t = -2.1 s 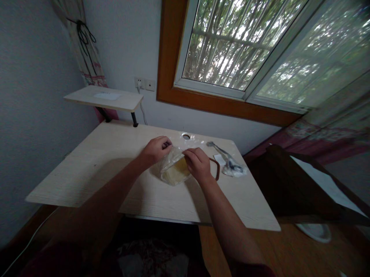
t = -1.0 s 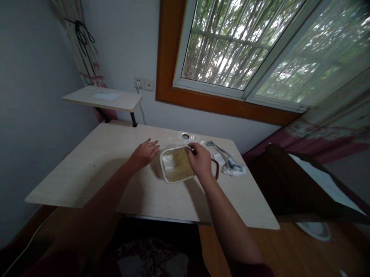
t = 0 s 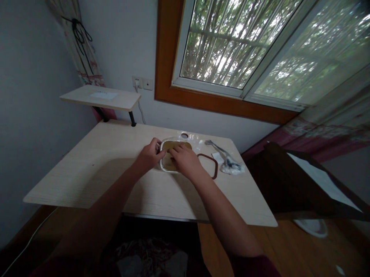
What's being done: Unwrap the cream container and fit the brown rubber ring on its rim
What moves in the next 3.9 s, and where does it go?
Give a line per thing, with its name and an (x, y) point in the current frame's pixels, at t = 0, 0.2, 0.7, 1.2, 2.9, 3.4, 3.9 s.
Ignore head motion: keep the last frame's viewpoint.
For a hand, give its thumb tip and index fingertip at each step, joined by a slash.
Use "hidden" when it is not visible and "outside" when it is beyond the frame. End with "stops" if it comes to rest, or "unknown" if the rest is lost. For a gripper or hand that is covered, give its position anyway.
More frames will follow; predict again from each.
cream container lined with clear plastic: (175, 156) (179, 159) (180, 161) (179, 158) (181, 163) stops
left hand: (165, 151)/(162, 147) (168, 153)/(166, 148) (169, 158)/(171, 149) (168, 151)/(168, 147) (170, 154)/(172, 150) (172, 156)/(175, 153) (171, 157)/(173, 151)
right hand: (172, 157)/(169, 154) (171, 159)/(166, 154) (171, 165)/(166, 157) (168, 166)/(166, 167) (172, 161)/(169, 157) unknown

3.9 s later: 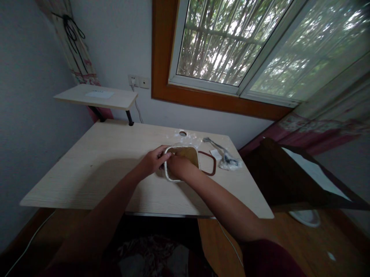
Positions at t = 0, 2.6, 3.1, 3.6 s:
right hand: (169, 164)/(167, 160) (179, 160)/(177, 159) (178, 156)/(173, 154) (174, 159)/(171, 157)

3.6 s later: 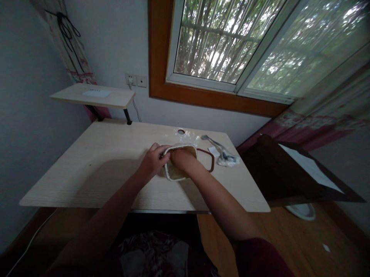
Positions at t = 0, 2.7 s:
right hand: (173, 156)/(169, 154) (171, 169)/(170, 168)

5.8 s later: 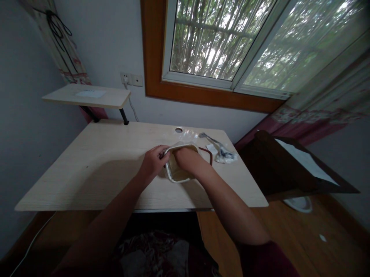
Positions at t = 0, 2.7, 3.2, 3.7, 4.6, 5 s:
cream container lined with clear plastic: (182, 162) (181, 161) (177, 159) (173, 157) (161, 150) (161, 151)
left hand: (168, 154)/(171, 150) (164, 153)/(168, 150) (161, 151)/(164, 148) (157, 148)/(159, 145) (151, 137)/(151, 138) (158, 135)/(158, 135)
right hand: (179, 157)/(176, 157) (165, 168)/(165, 168) (176, 157)/(174, 156) (170, 162)/(167, 163) (175, 138)/(174, 139) (174, 138)/(172, 139)

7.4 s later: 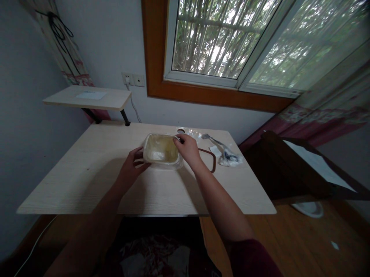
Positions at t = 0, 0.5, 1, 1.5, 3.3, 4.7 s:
left hand: (150, 164)/(142, 148) (146, 161)/(142, 151) (146, 161)/(143, 153) (138, 160)/(140, 152) (143, 160)/(145, 148) (150, 151)/(146, 153)
right hand: (175, 139)/(173, 137) (182, 146)/(180, 143) (179, 162)/(177, 160) (186, 156)/(182, 153) (178, 161)/(176, 148) (177, 153)/(182, 156)

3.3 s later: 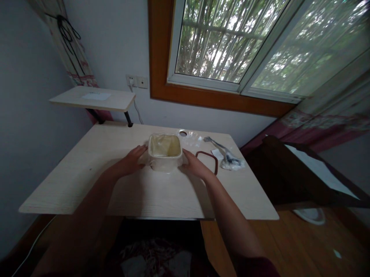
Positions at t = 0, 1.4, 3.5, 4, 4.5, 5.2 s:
cream container lined with clear plastic: (165, 152) (167, 151) (178, 166) (178, 163) (181, 167) (168, 154)
left hand: (146, 162)/(148, 149) (154, 152)/(150, 155) (165, 176)/(161, 175) (166, 172)/(163, 171) (171, 179)/(168, 178) (161, 159)/(156, 163)
right hand: (181, 163)/(179, 150) (181, 156)/(185, 158) unknown

